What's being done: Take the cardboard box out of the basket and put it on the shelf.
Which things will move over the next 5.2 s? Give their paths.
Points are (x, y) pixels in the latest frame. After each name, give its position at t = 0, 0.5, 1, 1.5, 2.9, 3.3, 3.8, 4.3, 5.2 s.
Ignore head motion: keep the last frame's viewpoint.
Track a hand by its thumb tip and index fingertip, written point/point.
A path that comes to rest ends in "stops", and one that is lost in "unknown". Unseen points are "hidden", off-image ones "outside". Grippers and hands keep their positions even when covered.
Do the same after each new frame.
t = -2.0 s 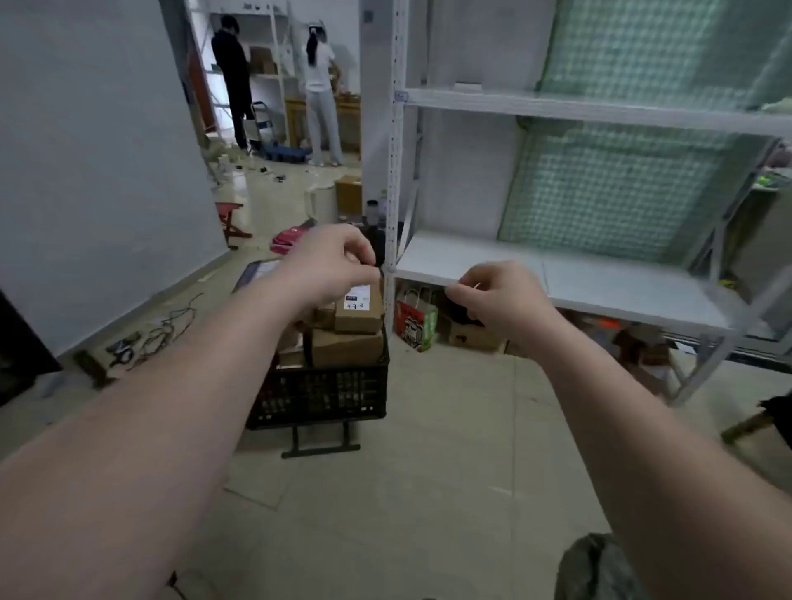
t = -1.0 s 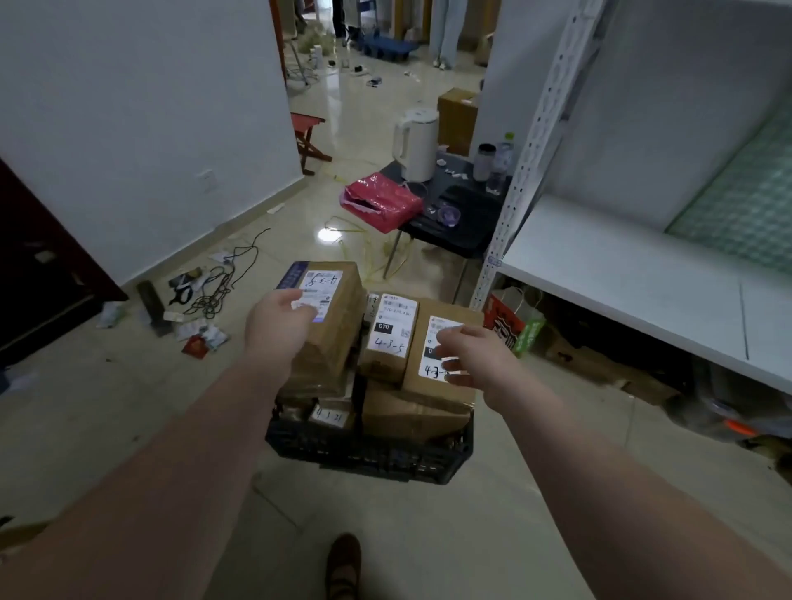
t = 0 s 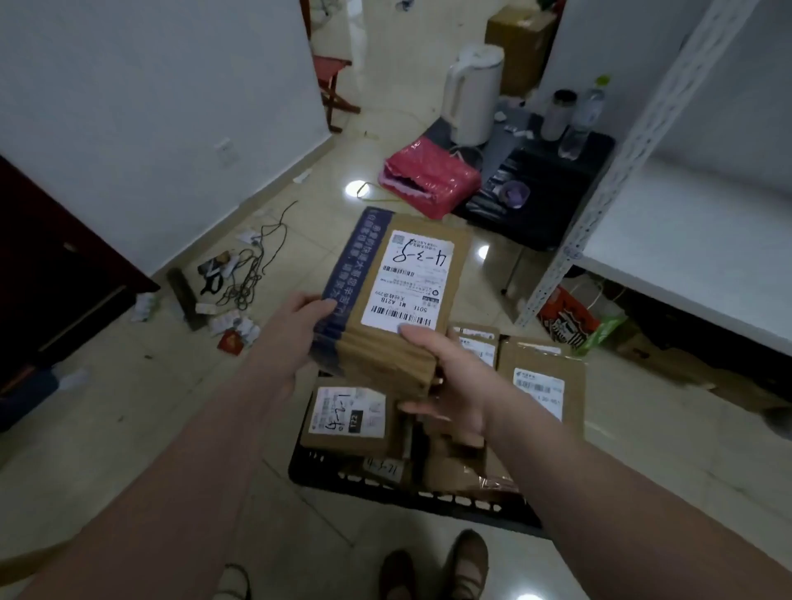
cardboard box with blue tape, marked 4-3-9: (394, 298) (728, 238) outside outside outside (675, 203) (653, 213) (643, 211) (643, 205)
left hand: (332, 302)/(339, 305) (645, 294)/(745, 117) outside unknown
right hand: (392, 335)/(406, 332) (704, 330)/outside unknown

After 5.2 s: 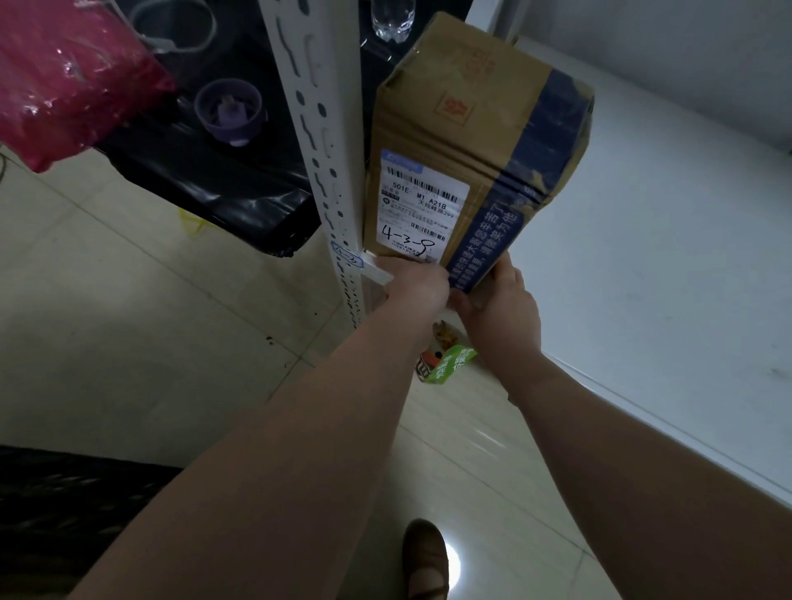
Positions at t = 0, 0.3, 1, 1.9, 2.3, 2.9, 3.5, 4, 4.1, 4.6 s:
cardboard box with blue tape, marked 4-3-9: (470, 156) (460, 170) stops
left hand: (439, 272)/(404, 266) (406, 295)/(410, 300) unknown
right hand: (444, 285)/(479, 255) (473, 319)/(507, 291) unknown

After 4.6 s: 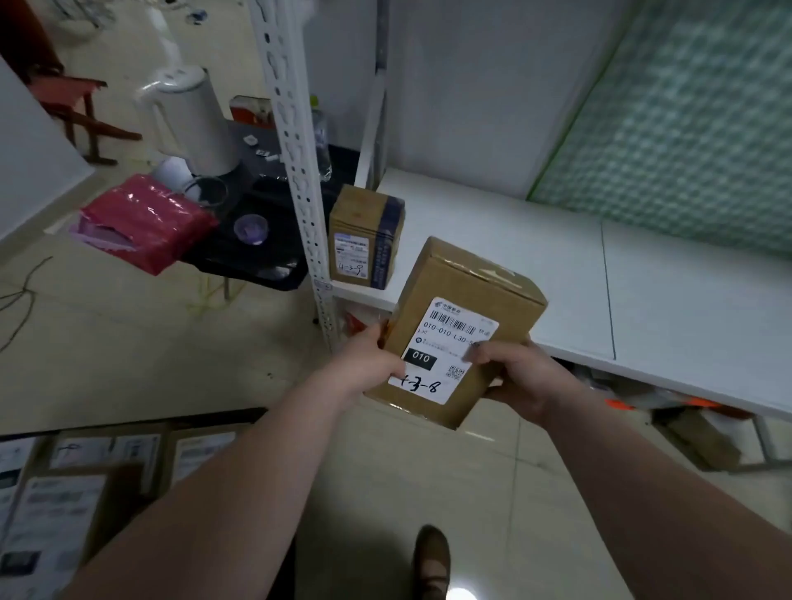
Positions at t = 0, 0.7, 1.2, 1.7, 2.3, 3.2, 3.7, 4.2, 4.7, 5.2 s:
cardboard box marked 4-3-8: (454, 334) (451, 277) (437, 275) (431, 275) (429, 270) (429, 261) (427, 253) stops
cardboard box marked 4-3-11: (204, 455) (204, 455) (204, 455) (204, 455) (204, 455) (204, 455) (204, 455) (204, 455) (204, 455) (206, 492)
left hand: (405, 372)/(404, 327) (410, 300)/(411, 283) (393, 252)/(394, 226) (385, 260)/(383, 242) (409, 330)/(415, 301) (408, 326)/(410, 298) (402, 319)/(404, 327) (244, 359)/(248, 364) (12, 512)/(19, 490) (169, 505)/(180, 468)
right hand: (466, 362)/(463, 328) (455, 298)/(464, 269) (446, 296)/(454, 268) (438, 299)/(451, 272) (430, 303)/(451, 277) (438, 296)/(450, 276) (428, 312)/(427, 317) (310, 342)/(304, 346) (148, 450)/(159, 444) (224, 491)/(275, 466)

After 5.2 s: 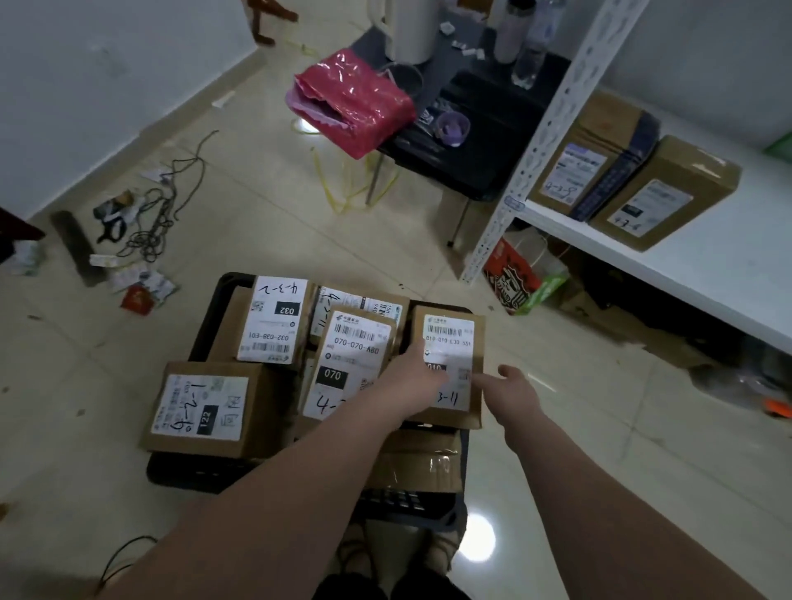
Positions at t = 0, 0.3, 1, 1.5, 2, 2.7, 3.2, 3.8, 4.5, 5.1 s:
cardboard box marked 4-3-11: (447, 367) (451, 367) (558, 314) outside outside outside (788, 239) (728, 238) (723, 214) (708, 232)
left hand: (447, 368)/(440, 339) (448, 384)/(425, 370) (517, 305)/(500, 285) outside outside outside (705, 270)/(686, 273) (707, 277)/(700, 266) (729, 259)/(703, 250) (714, 268)/(705, 270)
right hand: (471, 371)/(501, 364) (464, 378)/(464, 380) (616, 314)/(552, 304) outside outside outside (771, 261)/(752, 199) (751, 267)/outside (727, 254)/(727, 233) (740, 263)/(729, 252)

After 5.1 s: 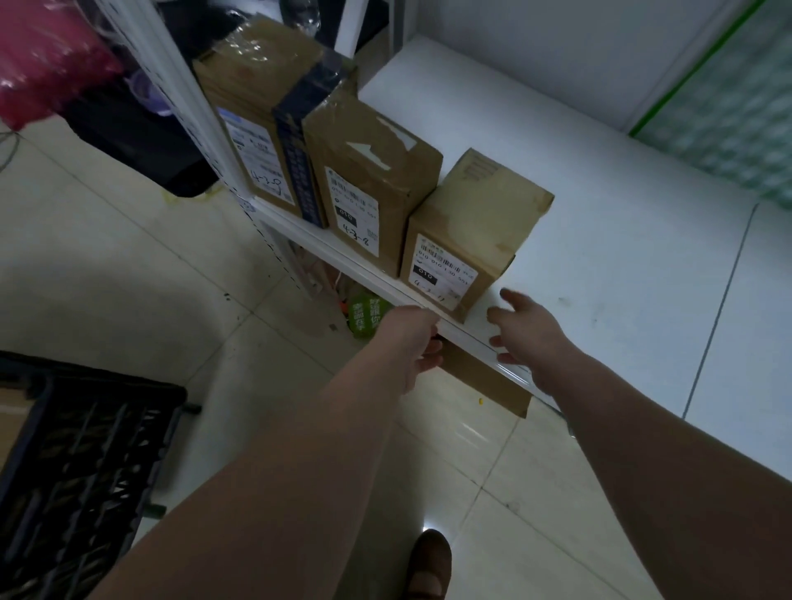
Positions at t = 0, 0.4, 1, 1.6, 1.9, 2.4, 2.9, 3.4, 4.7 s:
left hand: (438, 319)/(438, 319) (322, 312)/(334, 309) outside outside outside outside outside unknown
right hand: (490, 309)/(497, 288) (441, 325)/(427, 324) outside outside outside outside outside unknown

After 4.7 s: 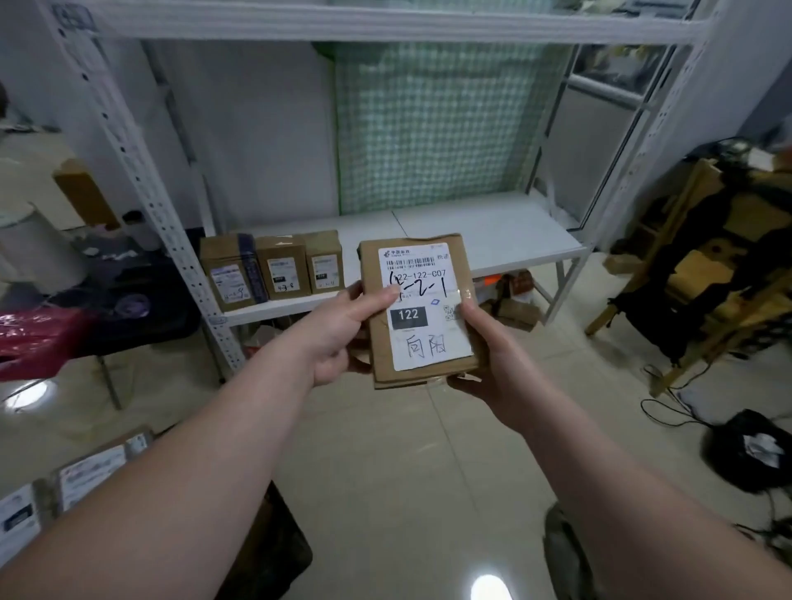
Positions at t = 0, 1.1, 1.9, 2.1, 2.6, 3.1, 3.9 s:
cardboard box marked 4-2-1: (421, 310) outside outside outside outside outside outside
left hand: (403, 291)/(400, 292) outside outside outside outside outside outside
right hand: (456, 304)/(444, 318) (364, 12)/(352, 22) outside outside outside outside outside

